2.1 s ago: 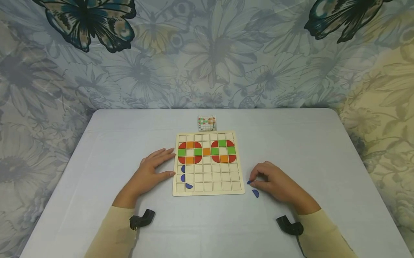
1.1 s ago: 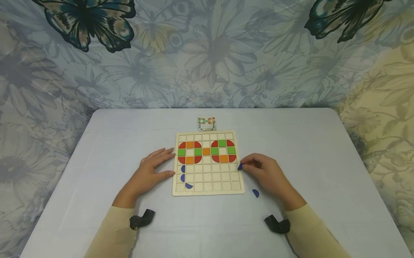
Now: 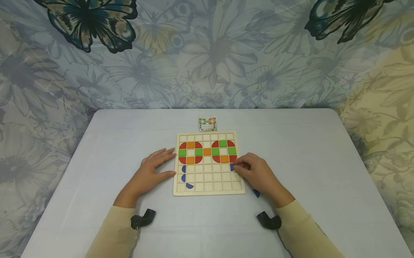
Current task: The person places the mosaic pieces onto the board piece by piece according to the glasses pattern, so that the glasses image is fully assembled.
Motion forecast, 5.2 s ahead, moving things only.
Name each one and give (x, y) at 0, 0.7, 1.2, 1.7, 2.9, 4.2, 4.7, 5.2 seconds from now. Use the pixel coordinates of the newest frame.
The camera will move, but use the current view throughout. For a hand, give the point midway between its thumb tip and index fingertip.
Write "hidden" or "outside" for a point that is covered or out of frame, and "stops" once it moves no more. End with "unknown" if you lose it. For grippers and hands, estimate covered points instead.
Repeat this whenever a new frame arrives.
right hand: (240, 168) (258, 153) (267, 158) (257, 184) (261, 194) (259, 192) (262, 192) (266, 192)

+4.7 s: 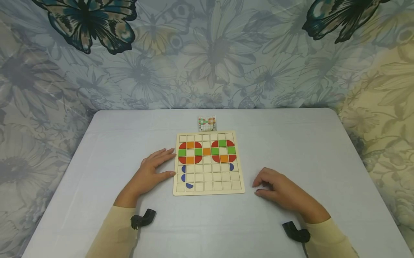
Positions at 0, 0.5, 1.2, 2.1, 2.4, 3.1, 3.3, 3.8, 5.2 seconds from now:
blue semicircle mosaic piece: (256, 191) (259, 189) (258, 185) (239, 169) (234, 173) stops
right hand: (261, 191) (265, 191) (263, 187) (246, 171) (242, 173) (244, 175) (243, 178) (243, 177) (287, 174)

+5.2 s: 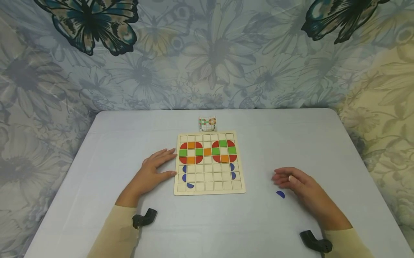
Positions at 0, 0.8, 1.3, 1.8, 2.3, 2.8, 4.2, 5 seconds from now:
blue semicircle mosaic piece: (281, 194) (281, 194) (281, 190) (283, 183) (262, 182) (234, 180) (230, 185) (228, 183)
right hand: (287, 174) (285, 192) (288, 193) (285, 185) (264, 184) (239, 183) (236, 188) (233, 185)

